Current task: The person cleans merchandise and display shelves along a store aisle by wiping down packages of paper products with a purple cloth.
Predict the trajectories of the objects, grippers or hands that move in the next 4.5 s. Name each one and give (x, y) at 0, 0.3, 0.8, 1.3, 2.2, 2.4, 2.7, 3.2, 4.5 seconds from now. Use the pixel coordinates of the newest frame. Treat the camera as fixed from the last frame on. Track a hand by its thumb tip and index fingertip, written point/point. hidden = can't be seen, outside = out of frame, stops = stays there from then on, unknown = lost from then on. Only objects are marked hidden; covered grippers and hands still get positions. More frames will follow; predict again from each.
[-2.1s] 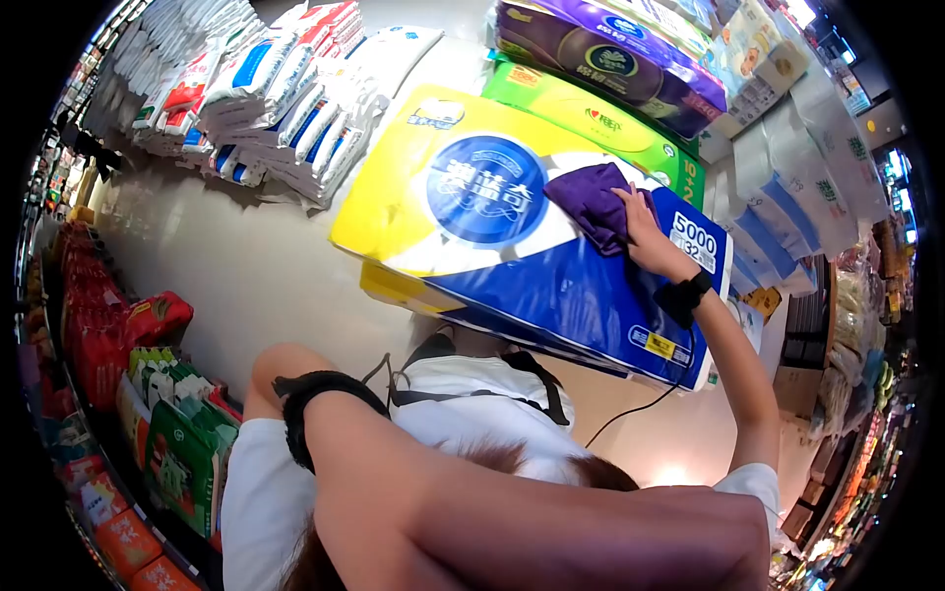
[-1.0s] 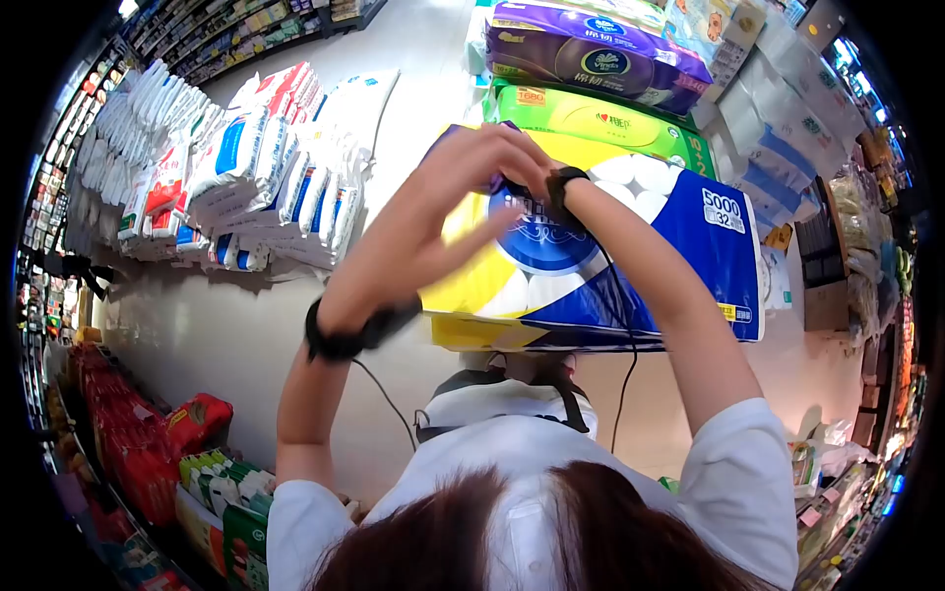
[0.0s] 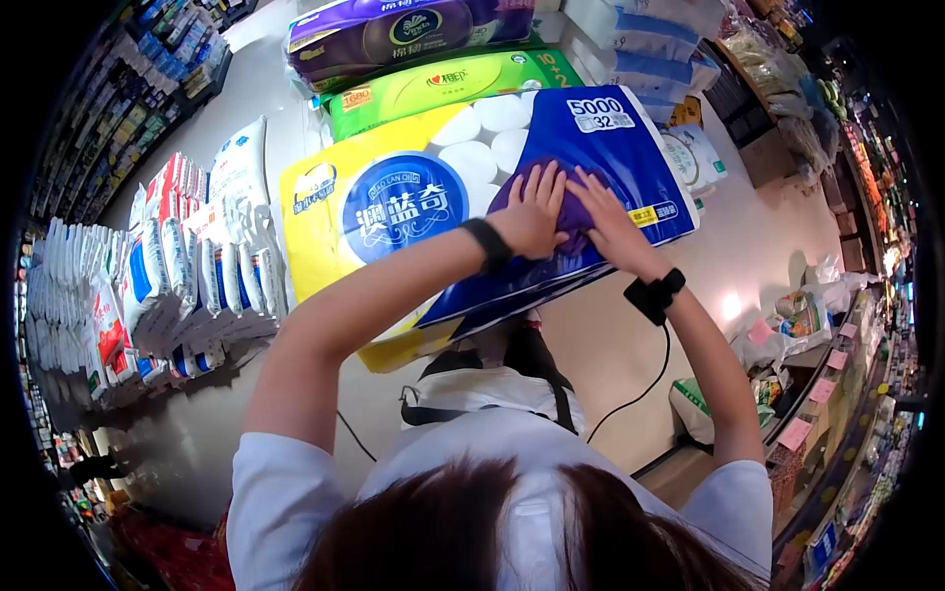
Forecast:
purple cloth: (552, 207) (563, 177) (509, 215) (492, 153) (534, 134) (580, 144) (613, 139) (608, 114) (677, 245)
left hand: (562, 238)/(556, 175) (571, 202)/(562, 145) (501, 247)/(506, 186) (487, 186)/(476, 128) (540, 166)/(514, 111) (585, 179)/(564, 122) (618, 167)/(596, 115) (612, 139)/(594, 94) (775, 181)/(770, 121)
right hand: (590, 227)/(568, 181) (590, 193)/(569, 148) (524, 246)/(512, 190) (505, 179)/(485, 131) (560, 151)/(532, 108) (605, 164)/(582, 120) (636, 153)/(615, 113) (627, 130)/(608, 96) (691, 255)/(682, 219)

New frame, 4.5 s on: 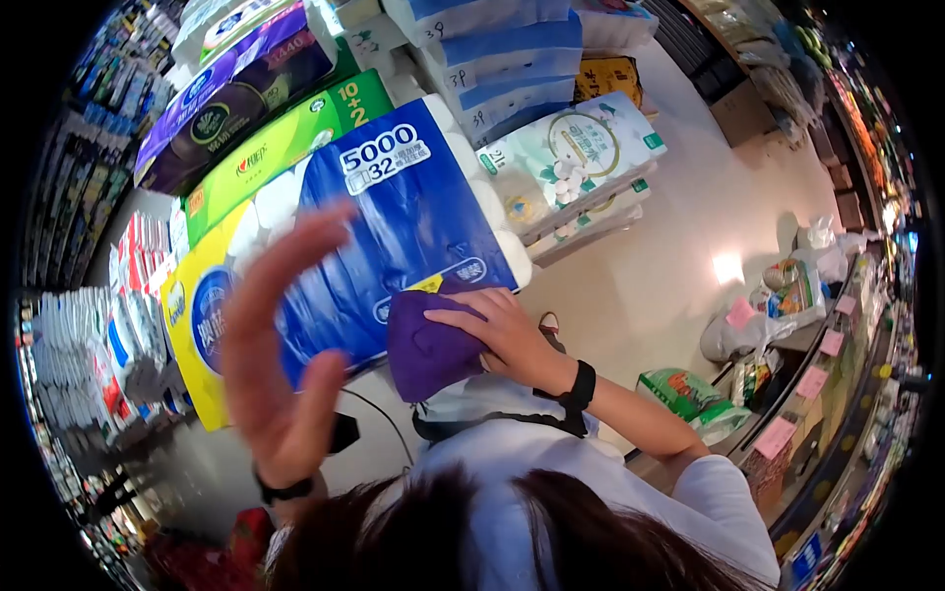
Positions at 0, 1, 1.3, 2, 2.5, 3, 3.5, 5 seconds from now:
purple cloth: (437, 343) (694, 279) (673, 254) (648, 125) (647, 145) (631, 127) (619, 113) (723, 62)
left hand: (366, 366)/(315, 232) (889, 218)/(882, 153) (732, 197)/(725, 168) (645, 152)/(636, 122) (655, 173)/(644, 144) (640, 140)/(630, 116) (630, 126)/(615, 104) (731, 74)/(719, 51)
right hand: (482, 342)/(436, 312) (713, 292)/(709, 260) (688, 255)/(683, 235) (658, 140)/(646, 120) (668, 160)/(654, 140) (650, 139)/(635, 119) (638, 119)/(622, 102) (724, 58)/(714, 53)

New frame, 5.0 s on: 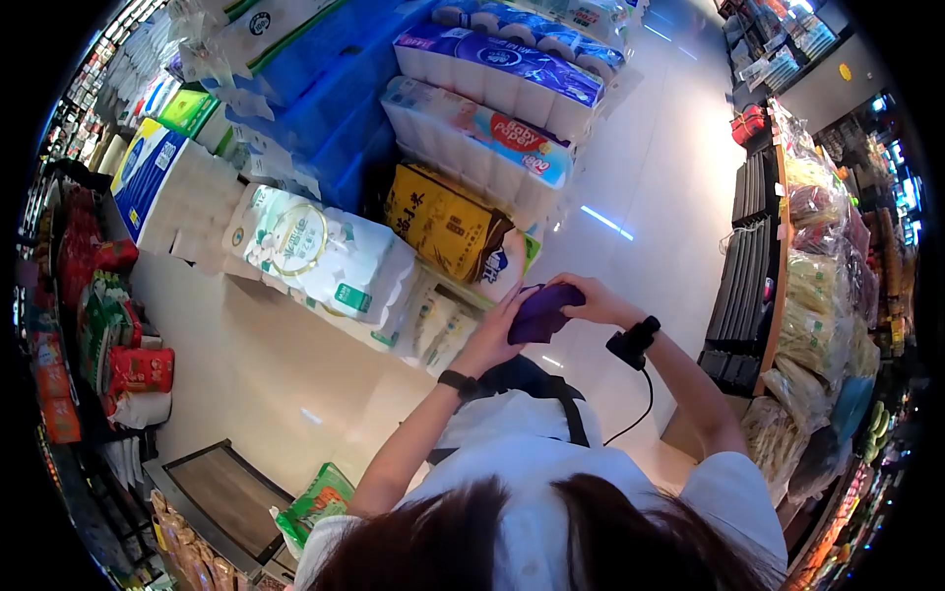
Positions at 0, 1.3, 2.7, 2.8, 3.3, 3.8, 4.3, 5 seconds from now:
purple cloth: (542, 312) (520, 139) (432, 105) (453, 117) (571, 157) (622, 67) (574, 74) (444, 38)
left hand: (531, 339)/(535, 287) (523, 171)/(512, 136) (431, 127)/(420, 96) (453, 142)/(439, 107) (585, 189)/(564, 162) (621, 91)/(615, 55) (583, 104)/(566, 63) (455, 56)/(436, 29)
right hand: (564, 311)/(550, 288) (537, 147)/(512, 133) (443, 112)/(425, 104) (465, 120)/(446, 113) (591, 163)/(577, 160) (635, 70)/(622, 51) (588, 73)/(564, 64) (462, 31)/(435, 30)

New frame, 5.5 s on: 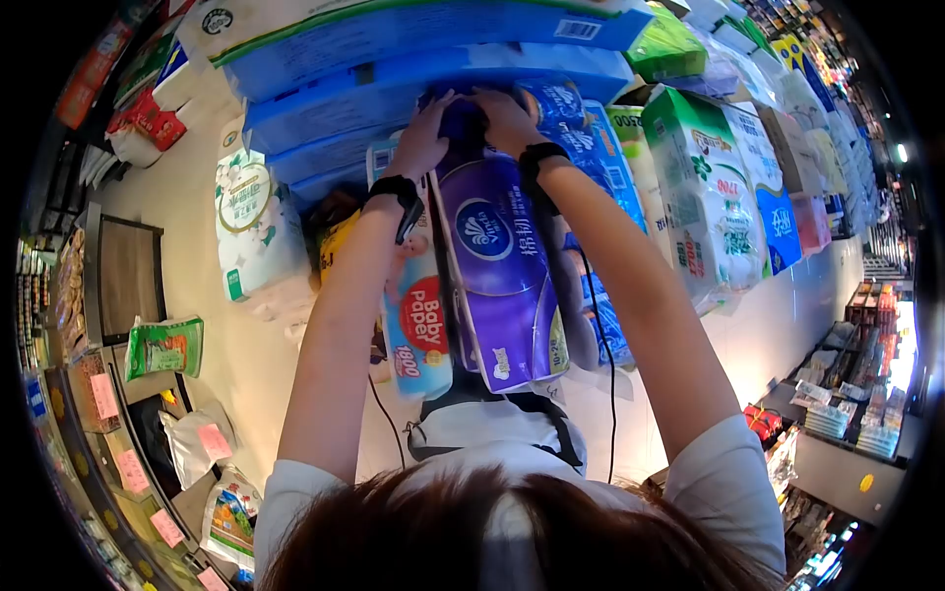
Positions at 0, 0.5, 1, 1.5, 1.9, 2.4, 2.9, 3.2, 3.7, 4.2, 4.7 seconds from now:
purple cloth: (464, 121) (486, 274) (569, 403) (767, 263) (744, 249) (745, 219) (740, 186) (734, 157) (725, 139) (759, 226) (762, 308)
left hand: (442, 140)/(454, 95) (454, 298)/(481, 251) (550, 412)/(566, 373) (746, 282)/(772, 255) (715, 266)/(736, 236) (722, 226)/(736, 204) (721, 189)/(731, 168) (717, 164)/(726, 140) (711, 146)/(718, 122) (741, 247)/(759, 216) (750, 326)/(768, 299)
right hand: (484, 125)/(462, 98) (516, 289)/(497, 255) (603, 407)/(586, 377) (770, 282)/(779, 257) (753, 272)/(755, 246) (755, 239)/(752, 212) (753, 198)/(749, 176) (743, 165)/(741, 146) (734, 145)/(734, 128) (762, 238)/(768, 222) (766, 317)/(771, 301)

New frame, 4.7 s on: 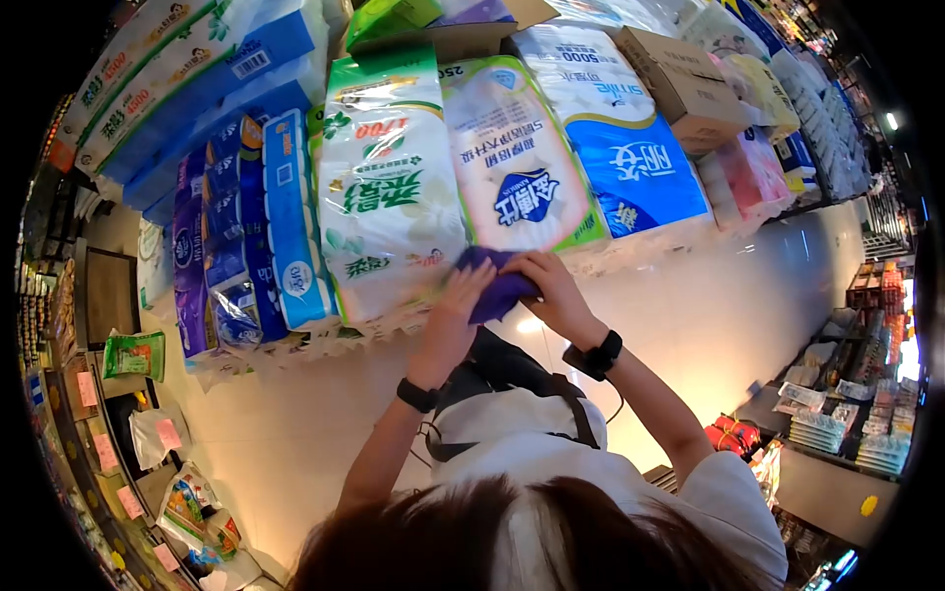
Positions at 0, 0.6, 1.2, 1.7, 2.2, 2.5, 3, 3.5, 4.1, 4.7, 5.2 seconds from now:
purple cloth: (495, 284) (544, 202) (508, 116) (482, 80) (490, 82) (508, 102) (535, 167) (583, 221) (627, 207) (616, 125) (585, 79)
left hand: (477, 313)/(496, 266) (552, 244)/(543, 194) (528, 136)/(504, 100) (501, 94)/(481, 63) (508, 97)/(484, 70) (518, 120)/(499, 90) (546, 183)/(533, 145) (596, 250)/(596, 207) (635, 229)/(636, 188) (623, 147)/(615, 113) (761, 89)/(769, 95)
right hand: (523, 298)/(508, 269) (570, 220)/(550, 187) (531, 120)/(511, 95) (501, 82)/(491, 59) (508, 83)/(499, 64) (524, 101)/(512, 85) (555, 172)/(545, 144) (610, 240)/(602, 214) (645, 223)/(639, 191) (632, 141)/(616, 110) (600, 89)/(586, 58)

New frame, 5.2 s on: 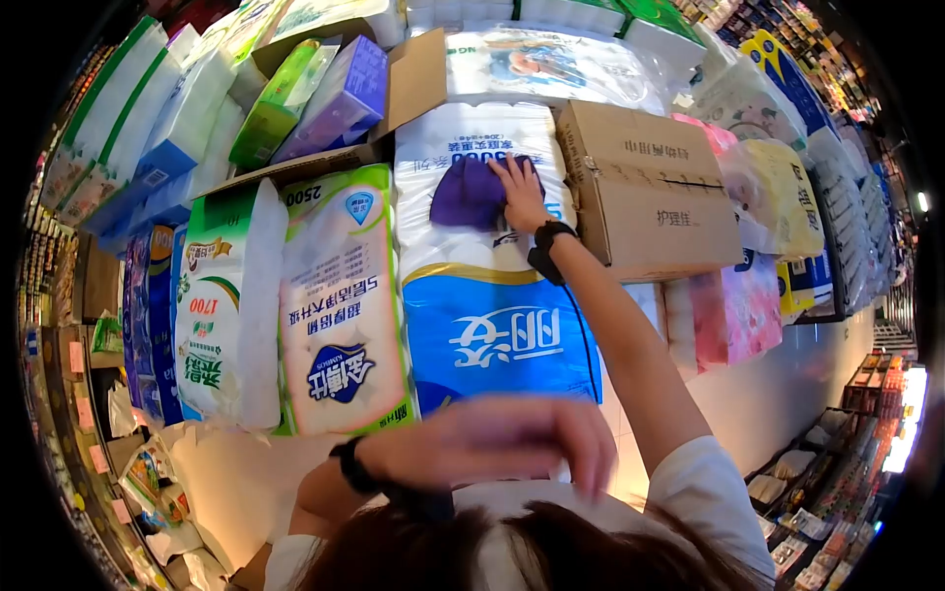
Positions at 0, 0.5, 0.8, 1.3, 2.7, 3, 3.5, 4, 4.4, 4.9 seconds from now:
purple cloth: (481, 194) (474, 163) (473, 162) (482, 193) (539, 384) (552, 334) (546, 296) (537, 269) (558, 347) (573, 404)
left hand: (559, 458)/(584, 469) (614, 556)/(658, 550) (597, 589)/(642, 573) outside unknown
right hand: (505, 206)/(488, 161) (500, 173)/(481, 133) (499, 174)/(480, 135) (509, 214)/(489, 175) (567, 398)/(550, 368) (573, 365)/(557, 332) (566, 312)/(545, 274) (548, 284)/(537, 248) (574, 359)/(564, 328) (588, 426)/(591, 395)

